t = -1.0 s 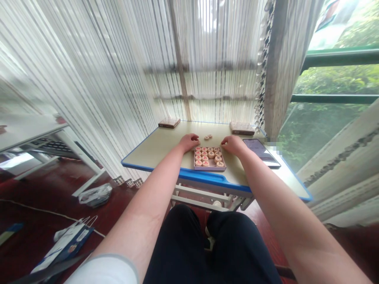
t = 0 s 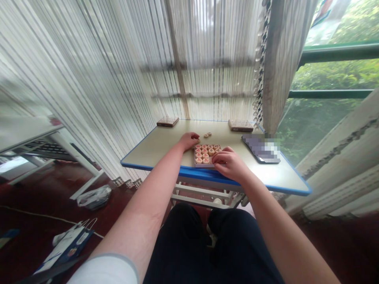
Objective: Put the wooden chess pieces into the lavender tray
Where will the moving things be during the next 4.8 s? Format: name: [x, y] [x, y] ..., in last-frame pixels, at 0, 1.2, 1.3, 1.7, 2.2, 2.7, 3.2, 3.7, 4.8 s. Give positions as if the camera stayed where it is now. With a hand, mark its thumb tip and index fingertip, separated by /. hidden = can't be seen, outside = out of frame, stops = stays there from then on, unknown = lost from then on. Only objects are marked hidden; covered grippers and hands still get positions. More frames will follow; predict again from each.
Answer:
left hand: [200, 142]/[200, 138] [211, 146]/[213, 139] [211, 147]/[214, 140] [198, 126]/[198, 127] [198, 126]/[198, 130] [201, 131]/[198, 136] [202, 134]/[198, 138] [201, 134]/[197, 138] [199, 133]/[196, 134]
right hand: [216, 164]/[212, 164] [216, 149]/[211, 143] [216, 150]/[210, 145] [218, 154]/[215, 152] [214, 162]/[212, 162] [214, 158]/[211, 159] [215, 157]/[210, 157] [216, 156]/[213, 155] [213, 136]/[212, 136]

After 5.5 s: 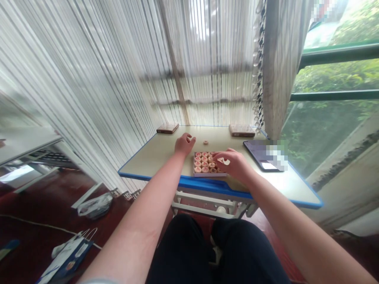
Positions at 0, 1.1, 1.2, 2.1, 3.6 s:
left hand: [196, 139]/[193, 139] [200, 139]/[202, 140] [201, 140]/[204, 142] [201, 139]/[204, 142] [199, 148]/[199, 145]
right hand: [217, 162]/[214, 162] [216, 165]/[212, 166] [216, 165]/[212, 166] [218, 161]/[213, 156] [222, 158]/[218, 155]

